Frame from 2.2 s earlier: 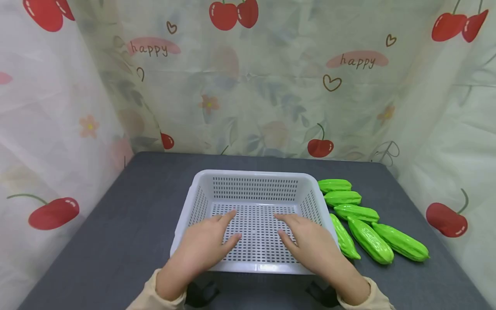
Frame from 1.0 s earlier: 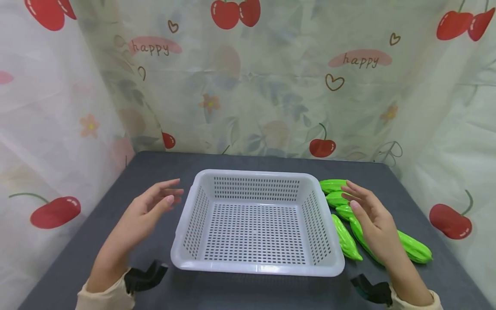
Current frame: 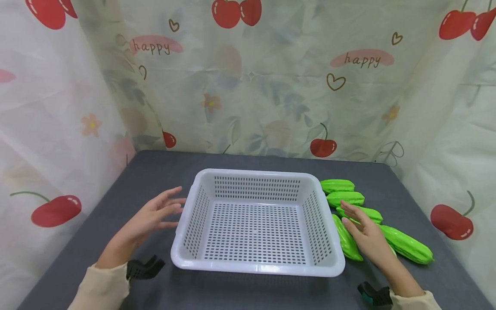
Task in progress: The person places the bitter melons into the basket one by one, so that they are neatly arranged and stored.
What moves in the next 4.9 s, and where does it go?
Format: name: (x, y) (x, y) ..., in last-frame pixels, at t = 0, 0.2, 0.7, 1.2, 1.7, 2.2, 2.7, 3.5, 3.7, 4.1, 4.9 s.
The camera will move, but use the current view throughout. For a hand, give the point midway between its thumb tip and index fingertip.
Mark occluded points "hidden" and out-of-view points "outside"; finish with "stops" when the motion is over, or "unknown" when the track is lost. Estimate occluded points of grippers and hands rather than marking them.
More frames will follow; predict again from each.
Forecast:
green bitter melon: (346, 239) (346, 239) (346, 239) (346, 239) (344, 238) (345, 238) (345, 237) (357, 209) (353, 198) (322, 185) (261, 195)
right hand: (338, 206) (335, 209) (331, 215) (329, 217) (329, 220) (329, 221) (330, 222) (345, 195) (342, 185) (316, 172) (259, 179)

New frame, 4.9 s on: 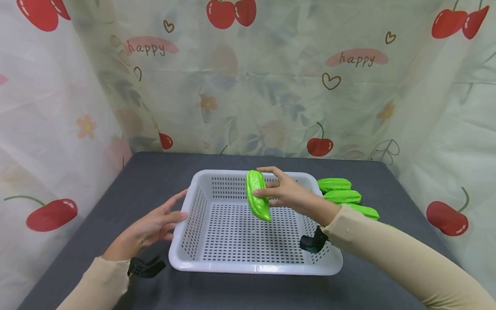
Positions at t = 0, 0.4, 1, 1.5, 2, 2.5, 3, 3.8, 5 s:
green bitter melon: (257, 195) (242, 206) (227, 216) (223, 215) (216, 217) stops
right hand: (256, 179) (241, 192) (228, 201) (225, 201) (220, 203) stops

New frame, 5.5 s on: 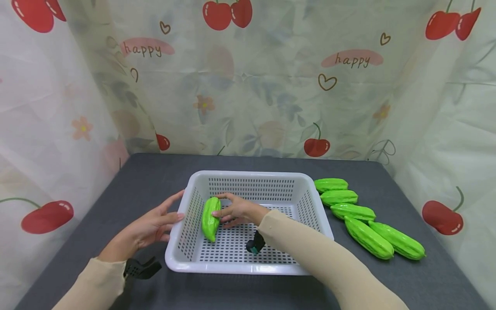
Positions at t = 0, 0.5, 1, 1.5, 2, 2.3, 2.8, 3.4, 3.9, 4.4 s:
right hand: (216, 203) (216, 203) (221, 202) (229, 200) (249, 184) (275, 174) (323, 170) (355, 193) (372, 212) (376, 219)

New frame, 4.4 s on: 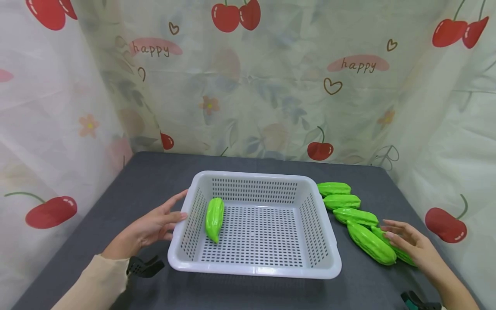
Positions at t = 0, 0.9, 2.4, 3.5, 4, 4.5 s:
green bitter melon: (372, 244) (371, 245) (368, 246) (376, 191) (326, 165) (278, 180)
right hand: (379, 224) (373, 232) (367, 240) (384, 181) (339, 152) (284, 160)

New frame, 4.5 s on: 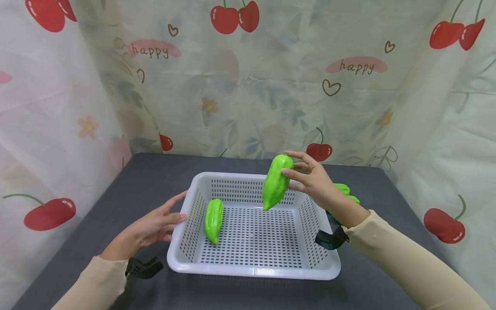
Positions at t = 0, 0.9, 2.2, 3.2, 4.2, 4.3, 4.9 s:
green bitter melon: (277, 181) (250, 204) (230, 220) stops
right hand: (283, 161) (251, 185) (230, 202) (228, 202) (233, 196) (237, 192) (267, 177)

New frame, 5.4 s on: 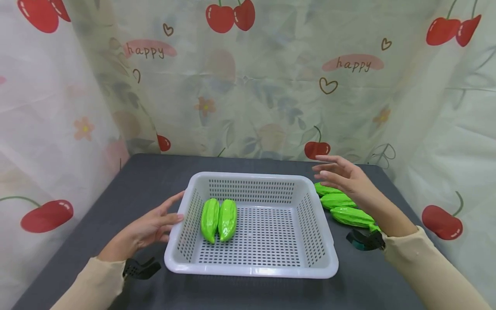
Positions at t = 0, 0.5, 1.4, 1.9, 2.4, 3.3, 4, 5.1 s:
green bitter melon: (397, 245) (397, 245) (397, 245) (397, 245) (397, 245) (395, 242) (398, 238) (395, 212)
right hand: (315, 167) (378, 174) (400, 206) (392, 218) (390, 227) (393, 240) (398, 231) (402, 204)

